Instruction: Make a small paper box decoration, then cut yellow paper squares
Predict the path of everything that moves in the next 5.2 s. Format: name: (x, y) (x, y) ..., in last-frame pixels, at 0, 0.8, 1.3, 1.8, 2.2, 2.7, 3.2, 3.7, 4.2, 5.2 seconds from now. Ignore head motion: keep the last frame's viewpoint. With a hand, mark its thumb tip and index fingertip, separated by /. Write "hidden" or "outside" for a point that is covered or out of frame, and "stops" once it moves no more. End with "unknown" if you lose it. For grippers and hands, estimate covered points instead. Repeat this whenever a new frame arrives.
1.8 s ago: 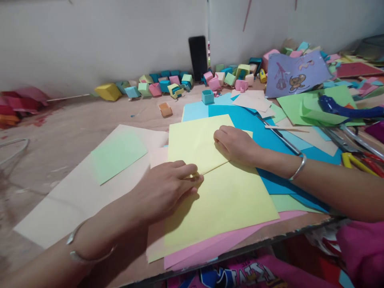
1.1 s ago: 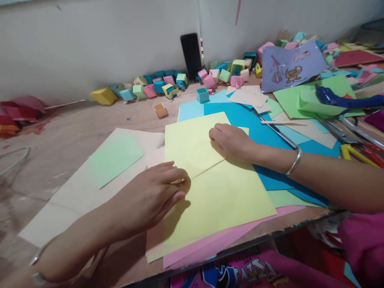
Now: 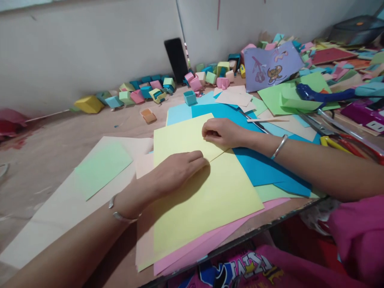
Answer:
yellow paper folded into a triangle: (191, 149) (190, 140) (189, 169) (195, 139) (195, 152) (191, 153) (191, 155) (189, 151) (187, 173) (171, 149)
left hand: (198, 167)/(204, 169) (211, 155)/(226, 148) (211, 152)/(236, 147) (204, 153)/(205, 153) (187, 162)/(188, 164) (184, 161)/(177, 159) (162, 168)/(158, 169) (170, 181)/(169, 188) (179, 208)/(178, 184) (163, 170)/(163, 176)
right hand: (207, 137)/(206, 140) (207, 130)/(206, 129) (208, 131)/(206, 130) unknown

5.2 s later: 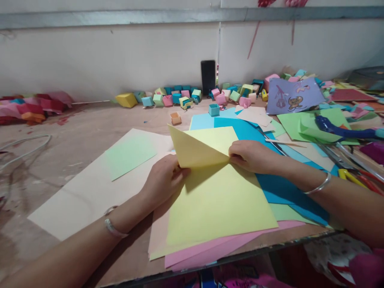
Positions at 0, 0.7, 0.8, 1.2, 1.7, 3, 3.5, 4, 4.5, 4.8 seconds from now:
yellow paper folded into a triangle: (195, 150) (193, 153) (195, 152) (197, 152) (199, 151) (208, 156) (194, 148) (209, 152) (220, 144) (220, 149)
left hand: (185, 168)/(184, 173) (189, 168)/(187, 174) (187, 165)/(184, 170) (188, 164)/(180, 143) (189, 166)/(181, 143) (201, 193)/(196, 171) (221, 152)/(220, 142) (211, 157)/(201, 140) (221, 152)/(222, 139) (220, 155)/(219, 138)
right hand: (232, 157)/(236, 162) (232, 161)/(236, 164) (230, 160)/(235, 164) (228, 157)/(236, 161) (230, 159)/(237, 162) (227, 168)/(231, 172) (227, 166)/(227, 171) (234, 173)/(231, 178) (233, 170)/(232, 178) (262, 143)/(261, 146)

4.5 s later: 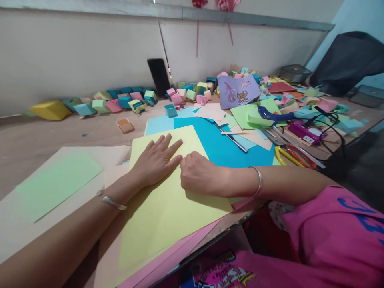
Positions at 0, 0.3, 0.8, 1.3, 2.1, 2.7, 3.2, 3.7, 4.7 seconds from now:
yellow paper folded into a triangle: (177, 147) (180, 152) (180, 152) (174, 153) (177, 155) (175, 157) (174, 158) (174, 158) (169, 162)
metal craft knife: (235, 142) (233, 140) (232, 139) (215, 156) (207, 160) (208, 160) (204, 164) (198, 167) (190, 171)
thin pale pink strip: (238, 133) (235, 134) (231, 136) (219, 147) (203, 153) (204, 156) stops
left hand: (180, 155)/(181, 141) (180, 158)/(178, 141) (181, 160)/(182, 143) (183, 162)/(190, 150) (183, 163)/(194, 153) (182, 163)/(194, 153) (182, 163)/(194, 154) (183, 164)/(194, 154) (182, 161)/(185, 162)
right hand: (191, 171)/(193, 179) (214, 139)/(215, 142) (248, 142)/(247, 144) (229, 156)/(217, 153) (215, 160)/(208, 157) (219, 159)/(210, 158) (215, 165)/(206, 162) (210, 168)/(202, 165) (199, 172)/(202, 174)

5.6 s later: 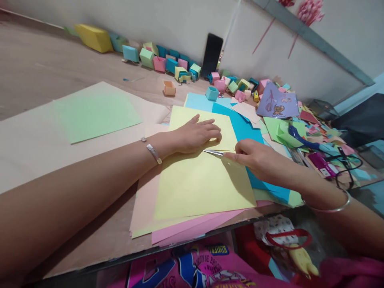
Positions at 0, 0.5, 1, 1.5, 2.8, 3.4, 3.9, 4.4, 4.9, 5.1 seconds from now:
yellow paper folded into a triangle: (201, 140) (200, 140) (200, 141) (200, 140) (186, 117) (96, 90) (82, 129) stops
narrow yellow paper rectangle: hidden hidden hidden hidden (192, 149) (192, 149) (195, 141) (256, 118) (256, 128) (256, 128)
metal craft knife: (218, 154) (210, 155) (199, 155) hidden hidden hidden hidden (255, 148) stops
left hand: (219, 143)/(216, 145) (215, 142)/(217, 144) (210, 144)/(219, 142) (204, 146)/(218, 143) (211, 130)/(220, 128) (228, 196)/(220, 197) (223, 195)/(221, 194) (219, 155)/(231, 158) (212, 137)/(210, 130) (212, 137)/(210, 132)
right hand: (236, 160)/(223, 157) (224, 163)/(211, 158) (206, 157)/(200, 159) (197, 155)/(196, 160) (218, 142)/(221, 144) (149, 107)/(157, 107) (207, 141)/(207, 138) (260, 115)/(262, 112) (199, 215)/(187, 186) (223, 203)/(198, 192)

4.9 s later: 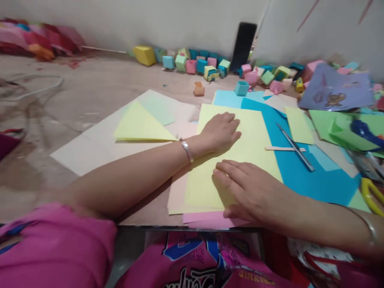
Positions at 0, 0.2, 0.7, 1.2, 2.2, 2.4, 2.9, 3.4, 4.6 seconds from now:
rectangular yellow paper sheet: (234, 156) (234, 156) (234, 156) (234, 156) (235, 160) (239, 150) (237, 134) (232, 133) (216, 193)
left hand: (239, 133)/(238, 126) (239, 133)/(237, 128) (240, 133)/(237, 128) (240, 133)/(236, 129) (234, 128)/(235, 131) (232, 123)/(235, 122) (218, 96)/(218, 102) (215, 95)/(208, 100) (202, 151)/(204, 151)
right hand: (222, 208)/(212, 178) (248, 201)/(223, 186) (282, 216)/(257, 195) (271, 214)/(260, 199) (282, 176)/(279, 182) (281, 149)/(278, 152) (259, 122)/(255, 127) (254, 125)/(252, 129) (236, 147)/(234, 153)

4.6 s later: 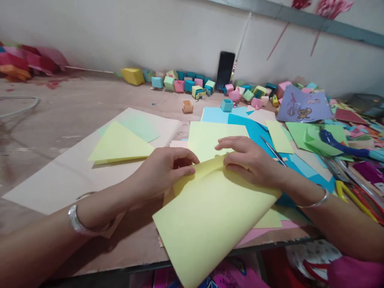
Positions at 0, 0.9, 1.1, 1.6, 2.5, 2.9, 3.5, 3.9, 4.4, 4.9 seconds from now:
rectangular yellow paper sheet: (213, 212) (220, 178) (215, 176) (210, 171) (217, 175) (220, 175) (224, 171) (224, 173) (221, 177) (217, 171)
left hand: (196, 170)/(198, 169) (183, 153)/(184, 153) (182, 148)/(182, 149) (178, 144)/(176, 145) (174, 145)/(178, 148) (180, 147)/(180, 153) (189, 145)/(189, 153) (233, 145)/(238, 152) (234, 161)/(254, 161) (235, 178)/(260, 183)
right hand: (229, 163)/(227, 169) (238, 145)/(233, 141) (242, 140)/(240, 145) (245, 136)/(241, 137) (243, 141)/(238, 142) (246, 141)/(241, 144) (247, 143)/(242, 147) (244, 140)/(242, 146) (245, 140)/(241, 144) (244, 138)/(240, 142)

